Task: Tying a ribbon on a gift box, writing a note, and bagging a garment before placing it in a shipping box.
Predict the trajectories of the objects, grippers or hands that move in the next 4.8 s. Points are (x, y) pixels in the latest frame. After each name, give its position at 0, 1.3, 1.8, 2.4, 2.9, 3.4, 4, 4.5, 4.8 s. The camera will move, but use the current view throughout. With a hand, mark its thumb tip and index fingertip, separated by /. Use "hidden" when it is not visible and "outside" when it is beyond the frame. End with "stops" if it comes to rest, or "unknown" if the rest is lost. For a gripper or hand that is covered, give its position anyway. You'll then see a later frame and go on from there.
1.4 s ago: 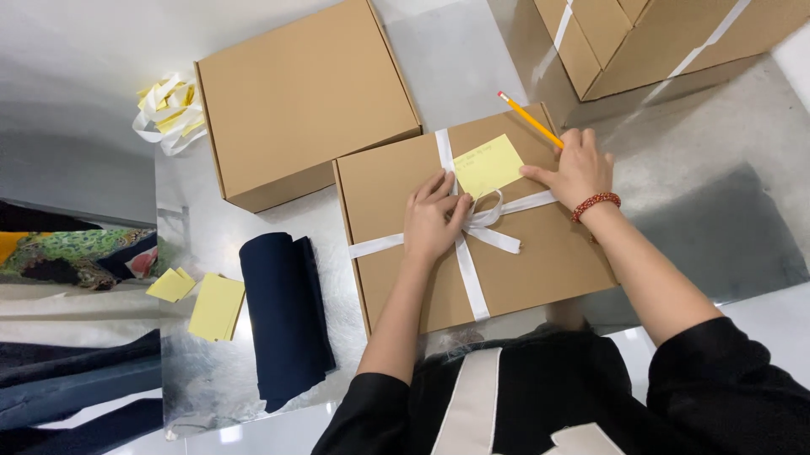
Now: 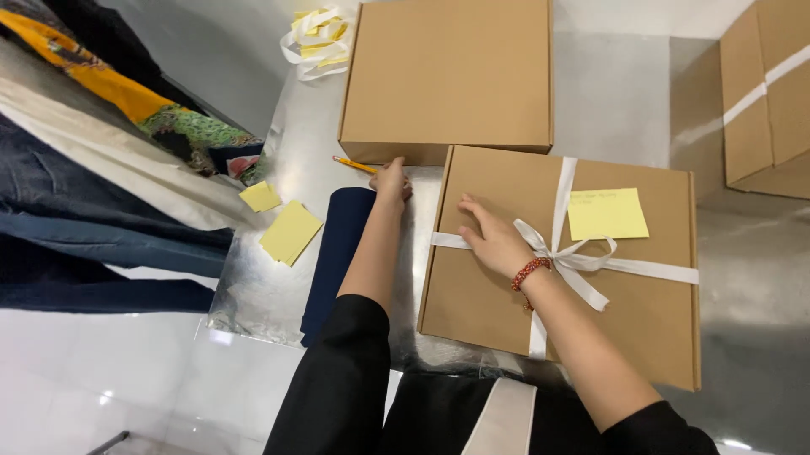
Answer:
cardboard gift box with white ribbon and yellow note: (562, 263) (557, 254) (572, 269) (757, 146) outside outside outside outside outside
left hand: (405, 156)/(396, 166) (419, 264)/(413, 245) (453, 283)/(461, 271) (494, 214)/(519, 152) unknown
right hand: (462, 230)/(459, 205) (698, 334)/(722, 320) (733, 365)/(724, 346) outside unknown

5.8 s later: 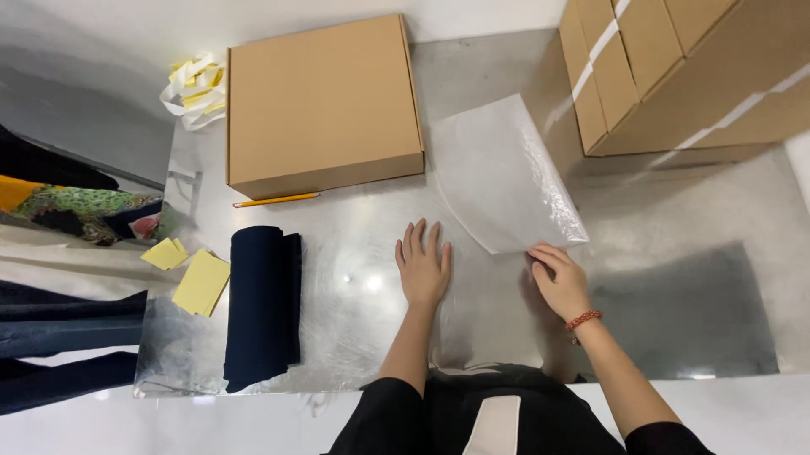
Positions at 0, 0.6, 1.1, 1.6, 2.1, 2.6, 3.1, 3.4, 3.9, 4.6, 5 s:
clear plastic bag: (504, 174) (529, 286) (526, 302) (521, 270) (523, 265) (523, 232) (513, 210) (503, 207) (501, 214) (503, 216) (508, 209)
left hand: (448, 244)/(439, 226) (498, 331)/(497, 307) (491, 354)/(500, 327) (516, 330)/(515, 304) (499, 320)/(505, 314) (483, 143)/(492, 146) (460, 170)/(464, 140) (313, 276)/(305, 259) (463, 324)/(461, 304) (458, 312)/(458, 310) (455, 310)/(457, 309)
right hand: (534, 264)/(528, 253) (631, 306)/(612, 310) (648, 305)/(633, 303) (665, 297)/(636, 292) (622, 317)/(624, 306) (582, 311)/(586, 294) (582, 311)/(589, 293) (582, 305)/(587, 289) (581, 304)/(587, 289) (461, 342)/(455, 328) (554, 315)/(565, 294)

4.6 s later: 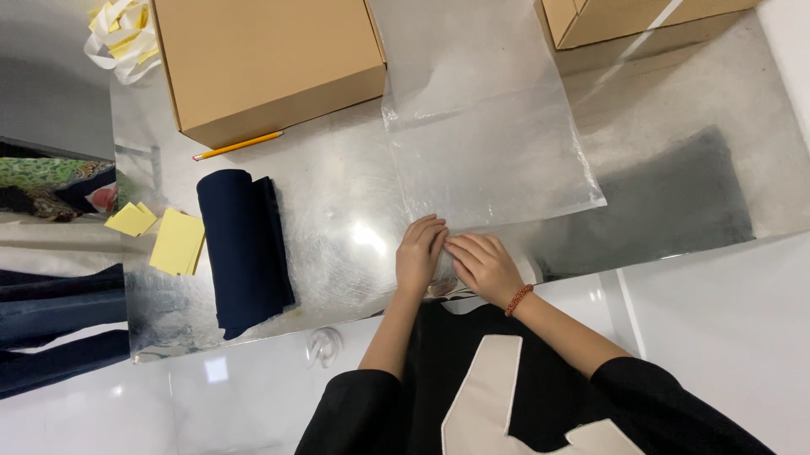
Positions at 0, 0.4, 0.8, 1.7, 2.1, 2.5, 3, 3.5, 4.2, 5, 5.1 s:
clear plastic bag: (478, 107) (486, 102) (495, 102) (510, 173) (496, 177) (497, 174) (526, 241) (598, 272) (598, 272) (515, 197) (515, 198)
rolled navy garment: (244, 252) (244, 252) (244, 252) (244, 252) (244, 252) (250, 241) (304, 262) (500, 313) (662, 329) (629, 314) (632, 315)
left hand: (446, 231)/(446, 229) (443, 229)/(444, 228) (459, 221)/(463, 200) (477, 239)/(487, 213) (381, 247)/(358, 212) (241, 235)/(212, 244) (317, 267)/(270, 266) (493, 350)/(469, 276) (637, 366)/(613, 308) (479, 295)/(486, 286) (479, 292)/(486, 287)
right hand: (452, 258)/(445, 246) (541, 219)/(550, 198) (525, 218)/(545, 186) (465, 151)/(479, 99) (478, 227)/(484, 192) (485, 227)/(489, 197) (487, 274)/(481, 311) (561, 264)/(516, 264) (669, 304)/(624, 295) (650, 301)/(620, 298) (653, 301)/(623, 299)

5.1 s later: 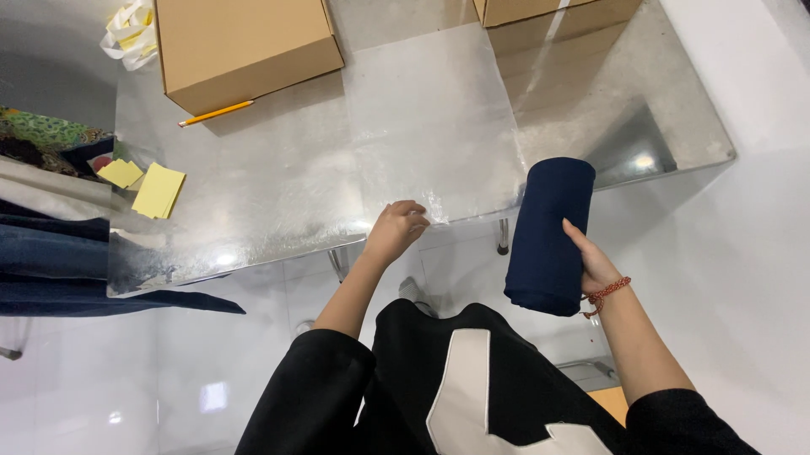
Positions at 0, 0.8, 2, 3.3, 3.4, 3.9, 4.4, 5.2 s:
clear plastic bag: (433, 126) (427, 111) (393, 109) (403, 100) (400, 99) (410, 95) (415, 89) (412, 109)
rolled navy garment: (551, 236) (467, 243) (403, 121) (397, 89) (390, 83) (393, 41) (397, 32) (402, 42)
left hand: (421, 230)/(426, 225) (395, 205)/(420, 169) (359, 192)/(351, 162) (382, 178)/(369, 184) (377, 178)/(362, 183) (377, 181)/(358, 189) (384, 187)/(370, 193) (367, 172)/(371, 179)
right hand: (564, 219)/(544, 226) (465, 228)/(468, 202) (409, 141)/(434, 106) (395, 134)/(393, 120) (390, 124)/(388, 114) (394, 86)/(388, 68) (406, 95)/(398, 65) (479, 205)/(477, 184)

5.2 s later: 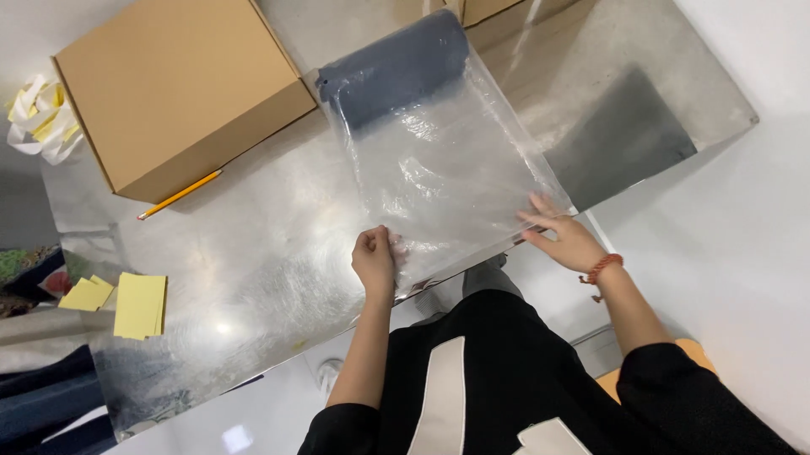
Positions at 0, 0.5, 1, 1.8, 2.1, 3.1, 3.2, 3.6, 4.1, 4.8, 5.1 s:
clear plastic bag: (437, 158) (429, 181) (429, 190) (425, 175) (435, 153) (434, 152) (433, 151) (439, 156) (428, 156) stops
rolled navy garment: (394, 71) (394, 100) (401, 106) (403, 98) (415, 74) stops
left hand: (386, 229)/(391, 233) (363, 267)/(338, 253) (385, 152)/(367, 131) (401, 164)/(390, 135) (415, 144)/(403, 119) (411, 148)/(363, 127) (405, 150)/(362, 132) (383, 167)/(354, 151) (372, 211)/(350, 189) (356, 272)/(355, 254) (361, 270)/(359, 255)
right hand: (524, 239)/(513, 214) (488, 139)/(483, 121) (419, 122)/(418, 92) (434, 141)/(426, 113) (441, 118)/(437, 87) (431, 141)/(430, 123) (462, 137)/(463, 116) (406, 195)/(405, 165) (510, 220)/(529, 194) (468, 246)/(469, 228) (373, 313)/(364, 284)

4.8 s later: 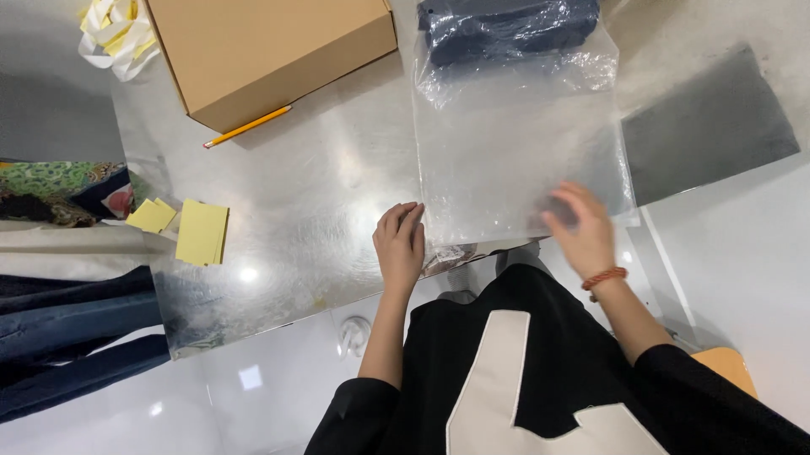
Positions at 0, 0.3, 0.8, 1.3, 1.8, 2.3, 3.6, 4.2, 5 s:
clear plastic bag: (519, 116) (521, 117) (516, 120) (515, 123) (523, 74) outside (504, 155) (519, 155) (509, 163)
rolled navy garment: (509, 28) (509, 28) (509, 28) (505, 26) (512, 9) outside (505, 130) (516, 133) (508, 141)
left hand: (420, 226)/(422, 208) (427, 225)/(427, 209) (415, 200)/(405, 182) (415, 125)/(414, 126) (403, 44)/(408, 49) outside (398, 211)/(399, 215) (469, 119)/(458, 91) (498, 184)/(498, 144)
right hand: (546, 213)/(551, 195) (435, 269)/(427, 239) (592, 166)/(599, 151) (601, 104)/(608, 101) (650, 25)/(646, 36) outside (596, 218)/(598, 217) (590, 109)/(604, 98) (511, 166)/(536, 126)

